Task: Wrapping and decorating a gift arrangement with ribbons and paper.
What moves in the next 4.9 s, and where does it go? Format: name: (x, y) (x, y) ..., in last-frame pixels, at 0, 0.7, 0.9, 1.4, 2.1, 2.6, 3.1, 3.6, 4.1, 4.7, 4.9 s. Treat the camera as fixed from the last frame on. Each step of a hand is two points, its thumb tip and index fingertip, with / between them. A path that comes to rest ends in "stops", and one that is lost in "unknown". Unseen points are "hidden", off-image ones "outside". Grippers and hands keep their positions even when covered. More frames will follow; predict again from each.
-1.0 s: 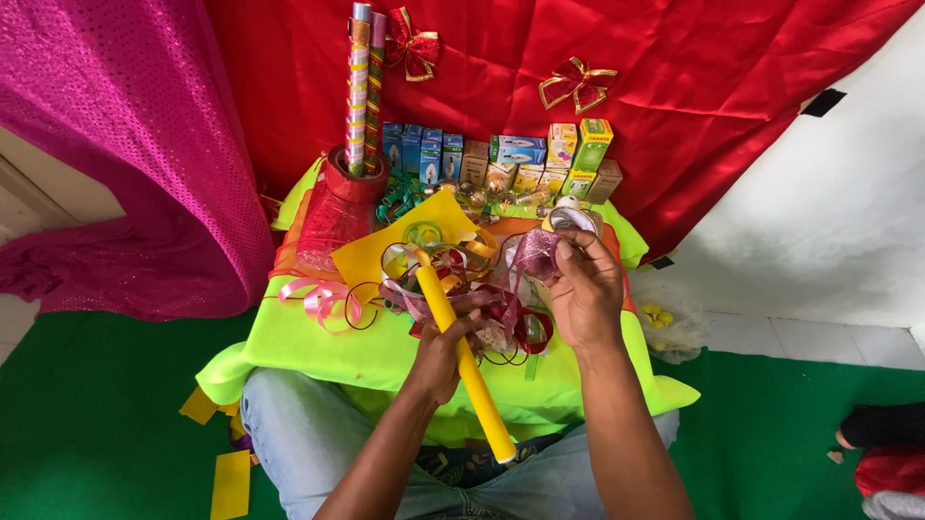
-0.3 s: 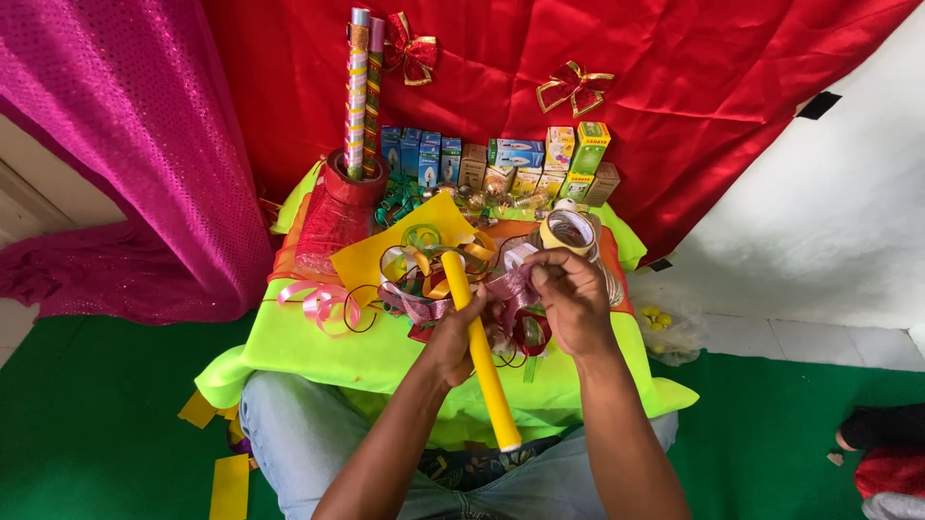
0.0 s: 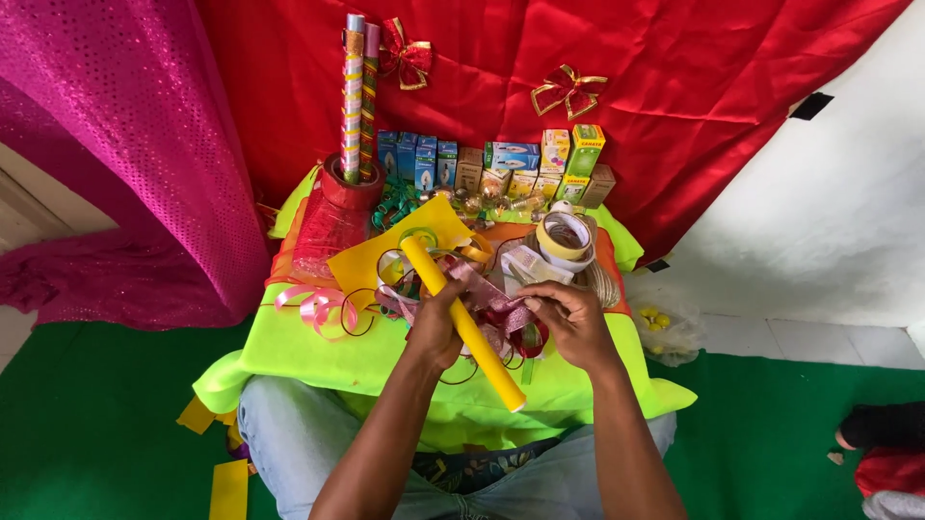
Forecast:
yellow paper tube: (462, 322) (479, 358) (480, 372) (468, 413) (459, 431) (460, 434) (456, 359) (458, 371) (458, 373) (452, 375) (447, 380)
pink glitter ribbon: (493, 299) (495, 325) (499, 328) (496, 335) (492, 341) (491, 342) (502, 344) (500, 360) (496, 367) stops
small piece of tape: hidden (489, 299) (503, 290) (513, 310) (507, 318) (513, 319) (516, 303) (498, 308) (490, 319) stops
left hand: (464, 275)/(458, 277) (503, 342)/(507, 352) (504, 335)/(509, 347) (466, 348)/(493, 369) (454, 360)/(483, 375) (466, 367)/(482, 368) (480, 327)/(485, 306) (482, 337)/(479, 317) (487, 344)/(475, 327) (491, 357)/(478, 342) (482, 352)/(480, 338)
right hand: (530, 302)/(516, 295) (494, 315)/(487, 313) (508, 304)/(506, 304) (513, 324)/(514, 316) (513, 338)/(522, 340) (512, 338)/(523, 335) (525, 321)/(531, 319) (494, 331)/(491, 326) (495, 332)/(491, 336) (493, 345)/(487, 338) (494, 346)/(493, 339)

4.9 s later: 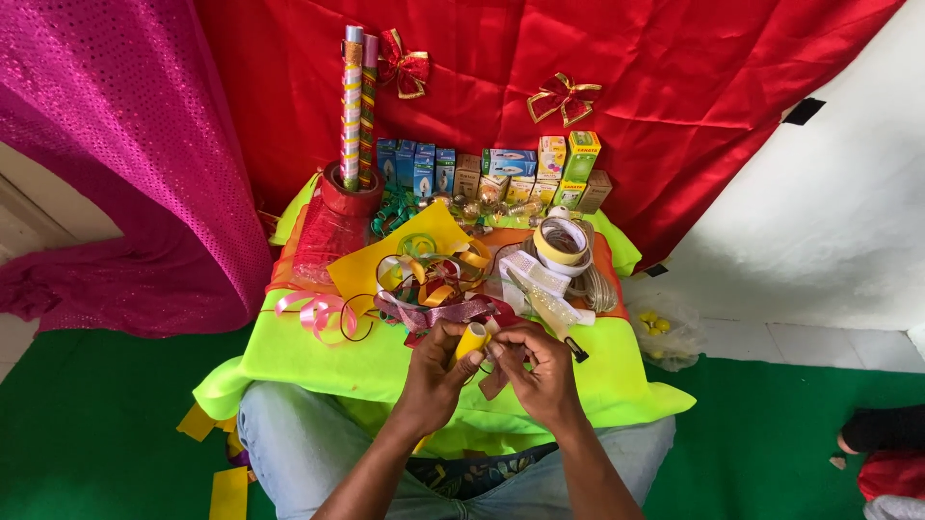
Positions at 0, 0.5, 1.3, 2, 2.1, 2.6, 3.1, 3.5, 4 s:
yellow paper tube: (447, 383) (433, 374) (432, 363) (426, 358) (426, 355) (430, 358) (437, 365) (434, 370) (432, 374)
small piece of tape: (491, 326) (500, 334) (508, 344) (511, 350) (513, 351) (516, 357) (519, 355) (515, 353) (512, 350)
left hand: (481, 355)/(479, 341) (496, 362)/(487, 338) (502, 369)/(475, 344) (501, 368)/(479, 348) (502, 368)/(481, 349) (502, 374)/(483, 356) (500, 372)/(503, 341) (501, 376)/(504, 339) (496, 372)/(506, 351)
right hand: (493, 348)/(491, 342) (503, 348)/(505, 322) (508, 346)/(502, 332) (513, 357)/(506, 334) (515, 361)/(506, 338) (499, 368)/(505, 348) (510, 368)/(509, 342) (522, 361)/(510, 341) (516, 351)/(508, 345)

